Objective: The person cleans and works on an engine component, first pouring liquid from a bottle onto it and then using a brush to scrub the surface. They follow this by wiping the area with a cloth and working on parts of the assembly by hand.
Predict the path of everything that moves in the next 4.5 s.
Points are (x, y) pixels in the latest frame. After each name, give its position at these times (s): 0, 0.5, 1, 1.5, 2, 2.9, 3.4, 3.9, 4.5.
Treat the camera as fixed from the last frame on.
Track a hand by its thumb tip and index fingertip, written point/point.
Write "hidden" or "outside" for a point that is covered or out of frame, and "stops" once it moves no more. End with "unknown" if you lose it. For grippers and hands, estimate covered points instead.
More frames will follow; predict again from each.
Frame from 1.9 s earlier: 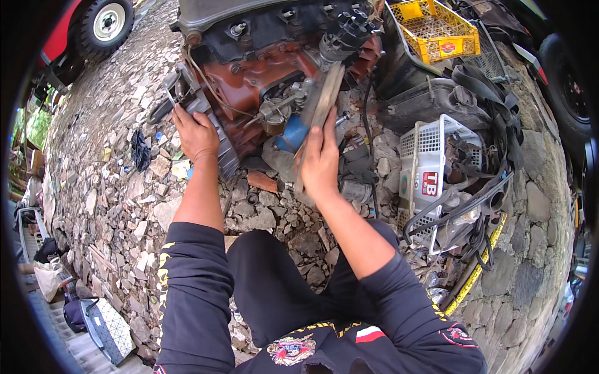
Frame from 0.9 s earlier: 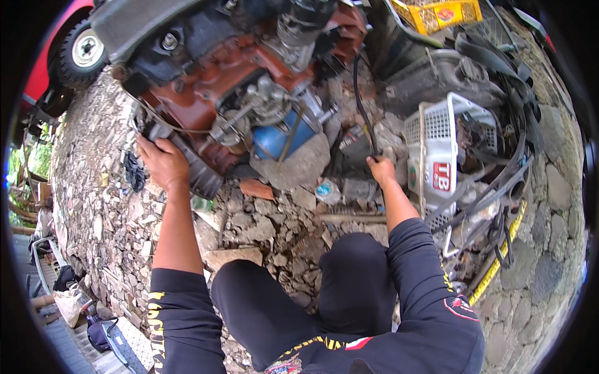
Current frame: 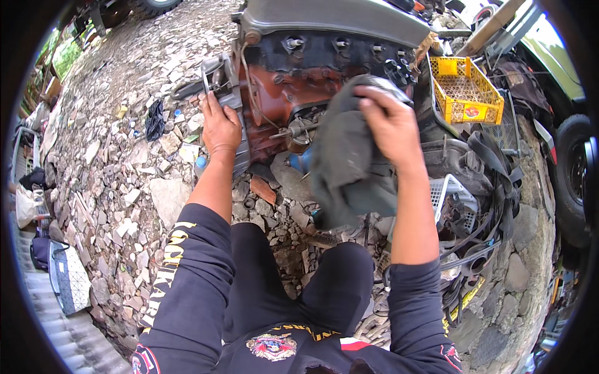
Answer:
dark grey-green cloth: (348, 159) (321, 162) (315, 164) (342, 180) (377, 166) (304, 160) stops
right hand: (364, 108)/(362, 94) (337, 102)/(346, 106) (339, 108)/(348, 106) (406, 135)/(404, 146) (444, 113)/(435, 107) (331, 131)/(323, 115) (328, 132)/(316, 102) (328, 123)/(314, 114) (337, 124)/(312, 117)

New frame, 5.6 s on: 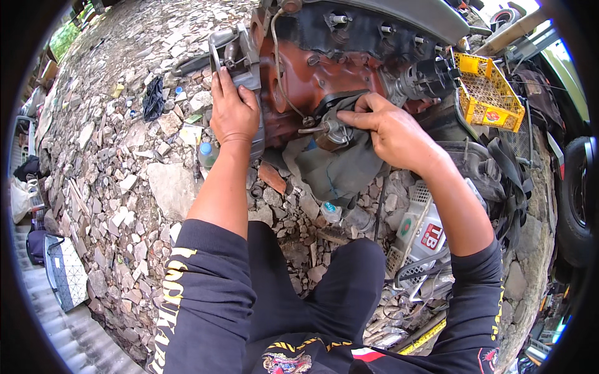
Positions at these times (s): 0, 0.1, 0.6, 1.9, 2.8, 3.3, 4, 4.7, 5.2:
dark grey-green cloth: (337, 164) (338, 166) (341, 164) (331, 163) (333, 165) (321, 167) (320, 163) (315, 165) (320, 164)
right hand: (377, 130)/(342, 118) (377, 122)/(344, 113) (371, 116)/(333, 111) (366, 113)/(328, 116) (374, 124)/(338, 110) (333, 129)/(332, 97) (335, 135)/(332, 111) (336, 134)/(335, 113) (341, 129)/(344, 108)

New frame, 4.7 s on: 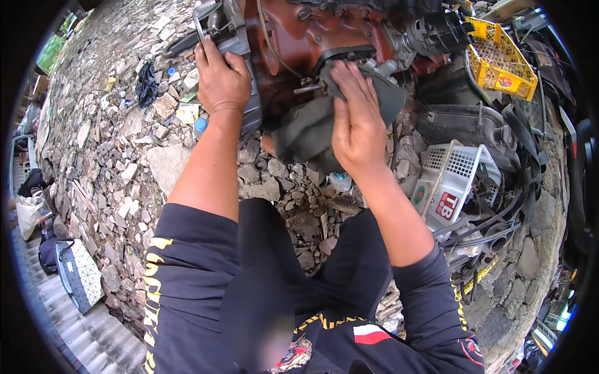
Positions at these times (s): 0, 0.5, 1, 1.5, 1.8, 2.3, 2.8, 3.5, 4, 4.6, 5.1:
dark grey-green cloth: (316, 129) (322, 128) (354, 112) (327, 129) (326, 129) (340, 144) (346, 150) (350, 149) (348, 149) (343, 150) (353, 150)
right hand: (338, 93)/(334, 70) (343, 87)/(344, 63) (388, 94)/(387, 78) (348, 96)/(344, 70) (344, 101)/(342, 74) (365, 92)/(369, 78) (365, 117)/(355, 85) (374, 118)/(365, 91) (364, 119)/(366, 92) (356, 120)/(357, 82) (385, 123)/(378, 89)

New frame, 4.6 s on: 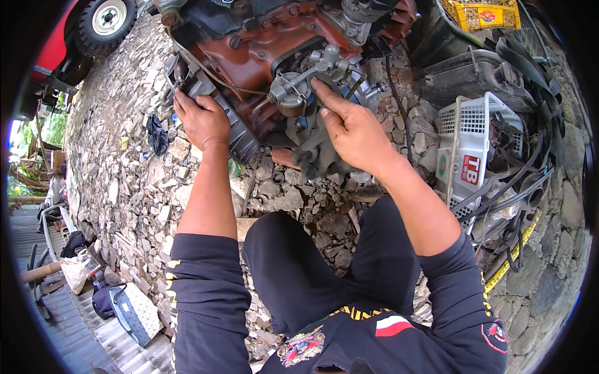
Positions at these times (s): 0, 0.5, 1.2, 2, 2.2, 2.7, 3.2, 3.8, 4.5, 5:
dark grey-green cloth: (320, 150) (335, 146) (335, 147) (311, 152) (309, 146) (297, 154) (300, 159) (305, 152) (300, 152) (305, 154)
right hand: (325, 116)/(309, 81) (359, 108)/(335, 77) (350, 109)/(329, 84) (324, 141)/(300, 117) (325, 108)/(308, 81) (302, 86)/(308, 79) (305, 93)/(304, 83) (318, 98)/(313, 91) (318, 104)/(309, 93) (331, 106)/(330, 95)

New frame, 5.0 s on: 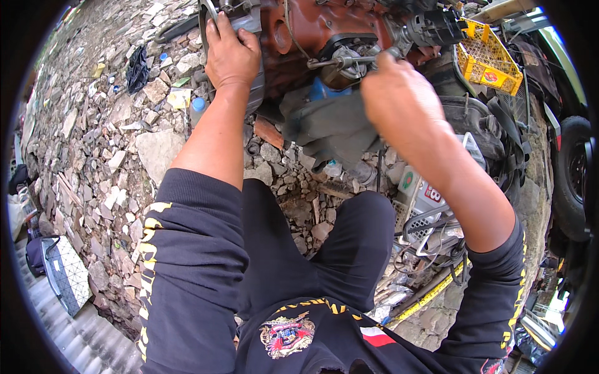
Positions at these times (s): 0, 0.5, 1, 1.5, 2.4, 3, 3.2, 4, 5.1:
dark grey-green cloth: (332, 126) (326, 125) (328, 123) (320, 126) (317, 125) (336, 119) (338, 124) (359, 145) (307, 107)
left hand: (243, 29)/(221, 13) (244, 28)/(222, 13) (243, 27)/(219, 12) (245, 28)/(221, 11) (242, 29)/(218, 13) (234, 29)/(210, 15) (232, 28)/(207, 13) (230, 26)/(204, 13) (229, 26)/(202, 12)
right hand: (377, 94)/(377, 85) (361, 84)/(358, 71) (357, 90)/(349, 75) (353, 92)/(353, 80) (351, 97)/(351, 85) (356, 82)/(356, 74) (359, 80)/(358, 69) (339, 89)/(342, 76) (343, 73)/(327, 60)

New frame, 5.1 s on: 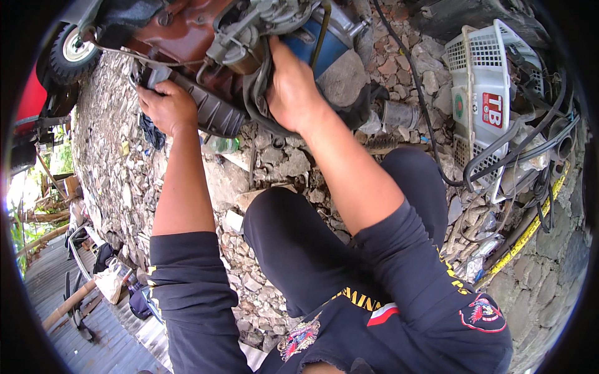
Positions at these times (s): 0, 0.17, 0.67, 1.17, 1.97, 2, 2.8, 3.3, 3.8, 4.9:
dark grey-green cloth: (262, 98) (267, 101) (267, 104) (276, 116) (263, 105) (260, 106) (323, 87) (337, 82) (323, 33) (327, 43)
left hand: (157, 82)/(135, 88) (155, 80)/(133, 86) (156, 76)/(134, 82) (161, 73)/(141, 81) (161, 79)/(140, 82) (161, 79)/(139, 82) (165, 78)/(143, 80) (165, 79)/(144, 81) (168, 80)/(143, 82) (171, 84)/(147, 85)
right hand: (271, 40)/(249, 39) (261, 32)/(244, 38) (275, 28)/(251, 28) (264, 61)/(276, 33) (239, 63)/(267, 32) (241, 65)/(266, 35) outside (331, 9)/outside outside (287, 6)/(273, 14)

